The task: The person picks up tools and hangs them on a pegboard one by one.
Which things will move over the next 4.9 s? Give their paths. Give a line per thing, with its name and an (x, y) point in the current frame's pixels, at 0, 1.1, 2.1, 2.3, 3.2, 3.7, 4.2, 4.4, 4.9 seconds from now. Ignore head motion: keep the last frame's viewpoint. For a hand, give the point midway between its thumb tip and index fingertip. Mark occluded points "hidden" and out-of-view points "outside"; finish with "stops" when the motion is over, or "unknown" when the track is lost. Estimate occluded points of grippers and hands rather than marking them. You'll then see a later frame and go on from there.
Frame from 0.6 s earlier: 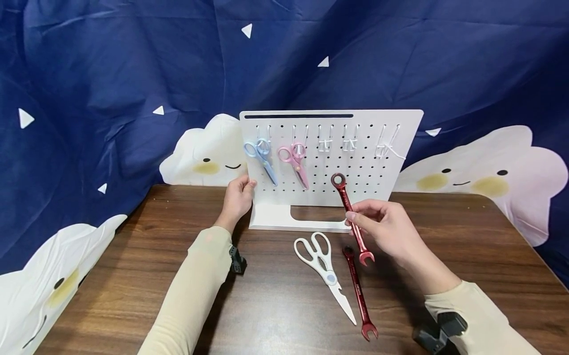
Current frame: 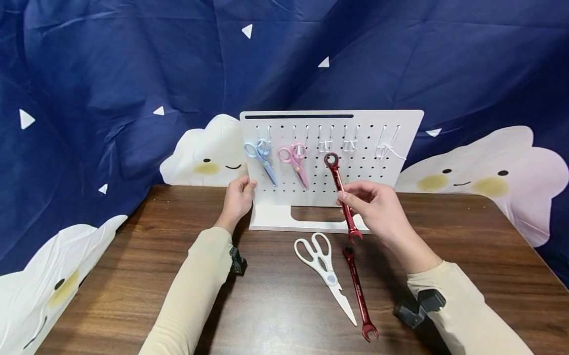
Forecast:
short red wrench: (343, 197) (334, 182) (325, 172) (322, 168) stops
right hand: (345, 193) (338, 179) (332, 172) (333, 174) (355, 216) (361, 246) (364, 270) (364, 276) (362, 285)

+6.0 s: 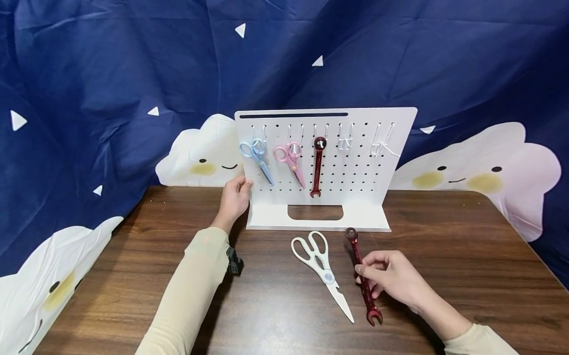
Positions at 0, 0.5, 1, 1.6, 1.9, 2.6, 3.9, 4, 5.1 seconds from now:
long red wrench: (363, 276) (365, 261) (364, 238) (356, 202) (353, 191) (347, 185) (340, 166) stops
right hand: (362, 271) (364, 254) (365, 233) (359, 203) (355, 191) (351, 182) (352, 177) (355, 180) (343, 253)

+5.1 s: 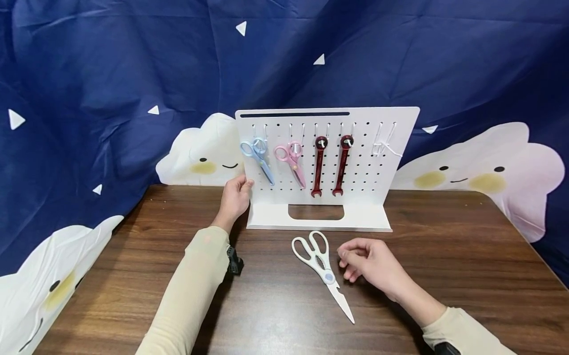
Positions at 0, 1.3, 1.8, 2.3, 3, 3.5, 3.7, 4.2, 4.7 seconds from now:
large white scissors: (326, 273) (327, 270) (330, 266) (341, 248) (362, 223) (381, 206) (387, 204) (394, 205) (386, 195)
right hand: (345, 253) (342, 286) (346, 279) (357, 260) (375, 241) (396, 226) (402, 224) (407, 223) (399, 213)

